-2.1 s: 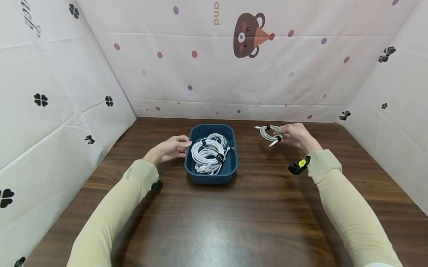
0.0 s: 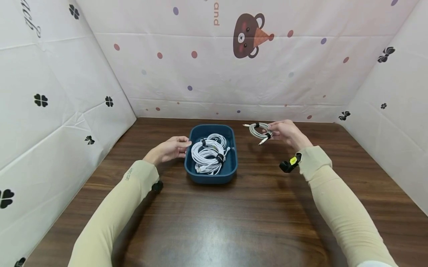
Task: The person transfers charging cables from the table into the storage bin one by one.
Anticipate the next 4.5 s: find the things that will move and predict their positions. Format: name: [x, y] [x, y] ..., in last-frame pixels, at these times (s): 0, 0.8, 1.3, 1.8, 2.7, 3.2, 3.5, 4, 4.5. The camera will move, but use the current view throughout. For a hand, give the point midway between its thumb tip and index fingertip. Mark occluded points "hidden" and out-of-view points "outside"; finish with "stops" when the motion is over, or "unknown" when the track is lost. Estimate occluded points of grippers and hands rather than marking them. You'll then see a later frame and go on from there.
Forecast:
small coiled gray-white charging cable with black ties: [259, 131] [255, 131] [253, 130] [251, 130] [246, 129] [242, 128] [239, 128] [235, 129] [229, 129]
right hand: [269, 128] [265, 127] [263, 126] [261, 126] [256, 124] [252, 123] [249, 122] [244, 123] [239, 123]

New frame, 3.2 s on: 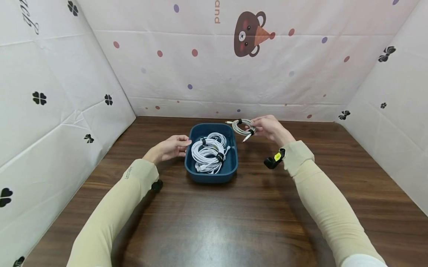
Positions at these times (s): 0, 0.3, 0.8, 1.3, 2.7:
small coiled gray-white charging cable with black ties: [243, 127] [239, 127] [235, 128] [229, 128] hidden
right hand: [252, 122] [249, 122] [244, 122] [239, 122] unknown

